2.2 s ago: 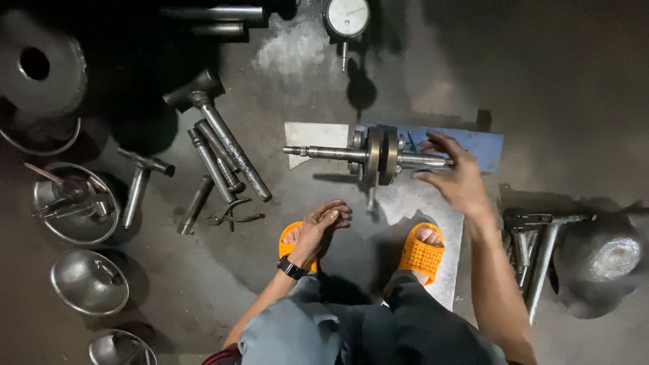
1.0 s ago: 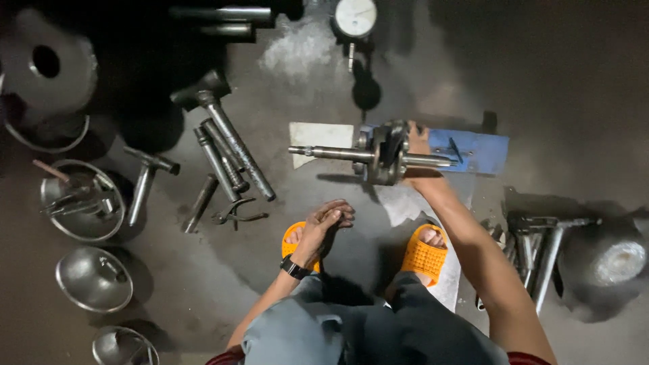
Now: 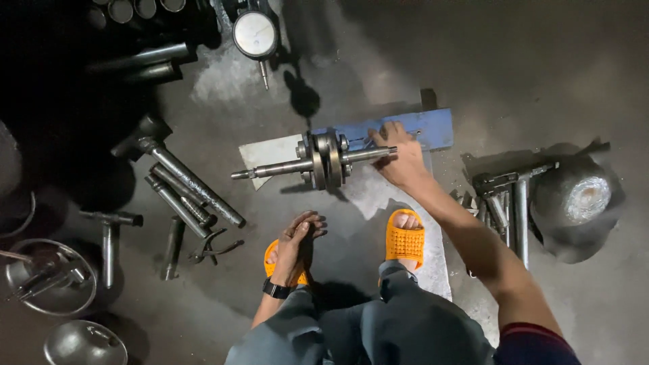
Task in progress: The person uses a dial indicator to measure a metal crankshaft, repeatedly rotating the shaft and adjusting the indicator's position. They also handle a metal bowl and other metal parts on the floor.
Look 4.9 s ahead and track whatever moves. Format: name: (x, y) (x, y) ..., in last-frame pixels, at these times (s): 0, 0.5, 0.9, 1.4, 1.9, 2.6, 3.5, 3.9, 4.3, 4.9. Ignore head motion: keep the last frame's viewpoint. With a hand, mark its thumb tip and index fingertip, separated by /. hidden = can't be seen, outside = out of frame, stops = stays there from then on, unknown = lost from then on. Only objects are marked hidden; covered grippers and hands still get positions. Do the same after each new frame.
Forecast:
metal crankshaft with connecting rod: (326, 160) (326, 160) (326, 160) (338, 157) (339, 163) (338, 162) (343, 161) (343, 159) (336, 159) (315, 160)
dial indicator on magnetic stand: (255, 34) (255, 34) (255, 34) (255, 34) (255, 34) (271, 39) (243, 127) (247, 121) (254, 123) (226, 121)
left hand: (308, 222)/(312, 212) (307, 222)/(311, 212) (304, 219)/(307, 210) (235, 98)/(241, 92) (273, 55)/(267, 54) (267, 47)/outside (230, 112)/(210, 64) (235, 106)/(211, 60) (235, 112)/(229, 109) (213, 89)/(232, 87)
right hand: (373, 153)/(372, 136) (408, 113)/(421, 120) (401, 153)/(405, 140) (413, 143)/(413, 134) (416, 151)/(404, 124) (424, 157)/(401, 125) (416, 162)/(404, 123) (415, 163)/(403, 125) (391, 146)/(411, 134) (390, 150)/(397, 162)

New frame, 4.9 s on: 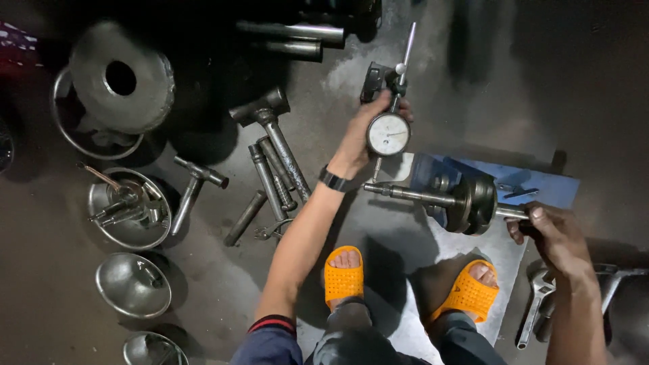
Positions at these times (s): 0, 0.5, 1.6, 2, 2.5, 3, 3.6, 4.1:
left hand: (387, 95)/(403, 99) (397, 101)/(403, 102) (369, 186)/(370, 154) (374, 216)/(378, 208) (373, 216)/(379, 213) (357, 107)/(380, 103) (372, 111)/(376, 116) (385, 124)/(360, 67)
right hand: (534, 215)/(521, 223) (533, 202)/(520, 228) (530, 228)/(520, 194) (524, 218)/(521, 207) (530, 212)/(513, 226) (548, 221)/(524, 210) (539, 220)/(525, 197) (521, 229)/(525, 203)

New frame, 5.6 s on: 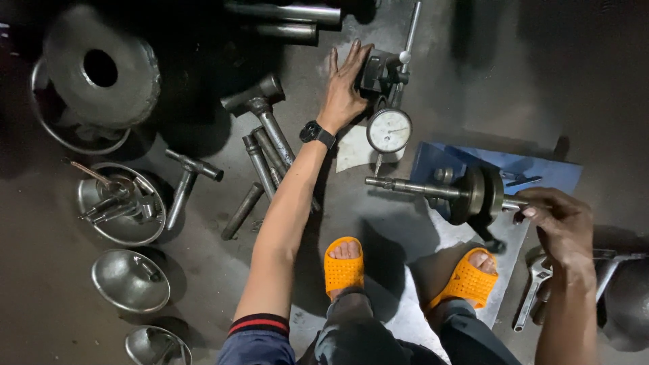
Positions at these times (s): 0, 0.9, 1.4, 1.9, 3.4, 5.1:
metal crankshaft with connecting rod: (477, 196) (474, 196) (475, 195) (474, 194) (476, 195) outside
dial indicator on magnetic stand: (389, 129) (388, 129) (388, 128) (388, 128) (400, 137) (400, 137)
left hand: (365, 95)/(367, 46) (366, 98)/(366, 46) (361, 96)/(366, 45) (362, 97)/(369, 45) (417, 195)/(419, 192) (446, 240)/(443, 232)
right hand: (526, 213)/(524, 197) (523, 219)/(529, 197) (552, 208)/(522, 194) (526, 212)/(526, 202) (523, 215)/(536, 197) outside

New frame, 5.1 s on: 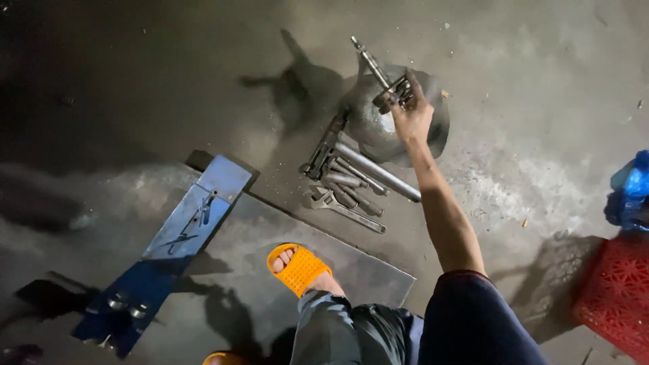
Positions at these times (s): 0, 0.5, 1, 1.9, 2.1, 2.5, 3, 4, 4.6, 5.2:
metal crankshaft with connecting rod: (396, 94) (548, 32) (352, 126) outside (89, 354) (106, 339) (122, 319) (162, 280) (156, 287) (156, 287)
dial indicator on magnetic stand: outside outside outside outside outside outside outside outside outside (38, 352)
right hand: (386, 95)/(409, 69) (563, 27)/(590, 21) (339, 138)/(350, 95) (122, 336)/(97, 324) (120, 328)/(99, 319) (122, 319)/(99, 316) (137, 314)/(116, 289) (162, 262)/(180, 249) (176, 274)/(163, 258) (161, 269)/(175, 263)

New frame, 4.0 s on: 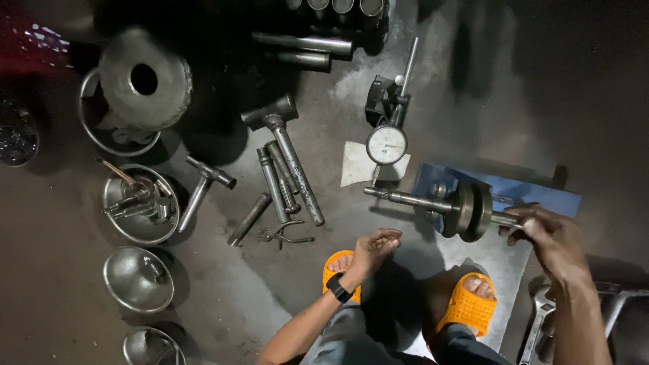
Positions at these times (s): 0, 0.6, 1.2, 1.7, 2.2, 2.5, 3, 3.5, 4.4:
left hand: (396, 245)/(400, 237) (394, 243)/(398, 237) (356, 120)/(367, 78) (364, 114)/(370, 73) (363, 117)/(370, 73) (361, 117)/(370, 74) (364, 118)/(372, 73) (373, 136)/(355, 97) (394, 264)/(398, 256)
right hand: (519, 219)/(514, 219) (509, 236)/(515, 214) (515, 222)/(508, 225) (534, 219)/(512, 222) (518, 227)/(513, 227) (517, 235)/(519, 218) (535, 220)/(511, 223) (517, 231)/(518, 217) (536, 225)/(513, 220)

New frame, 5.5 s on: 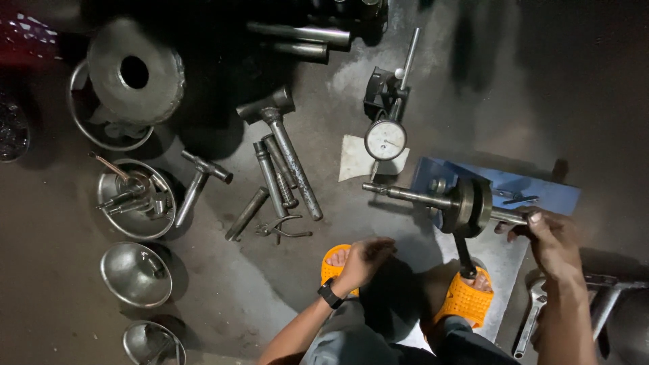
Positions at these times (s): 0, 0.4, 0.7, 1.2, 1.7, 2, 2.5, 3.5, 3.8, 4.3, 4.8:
metal crankshaft with connecting rod: (467, 207) (466, 207) (466, 205) (467, 208) outside (407, 357) (98, 232) (119, 135) (120, 137) (107, 142) (105, 144)
large metal hammer: (282, 137) (282, 137) (282, 137) (282, 137) (282, 137) (282, 137) (290, 136) (102, 137) (108, 130) (101, 123) (302, 136)
left hand: (389, 253)/(394, 244) (388, 255)/(395, 246) (394, 239)/(399, 231) (407, 198)/(405, 206) outside/(521, 357) (355, 360)/(387, 289) (87, 242)/(98, 248) (86, 137)/(118, 133) (97, 143)/(122, 142) (81, 145)/(112, 142) (84, 139)/(107, 147)
right hand: (529, 215)/(510, 220) (537, 209)/(509, 231) (518, 221)/(518, 214) (489, 215)/(495, 193) outside/(646, 280) outside/(399, 257) (278, 134)/(292, 132) (41, 131)/(81, 150) (49, 123)/(69, 136) (40, 119)/(57, 131) (285, 124)/(289, 119)

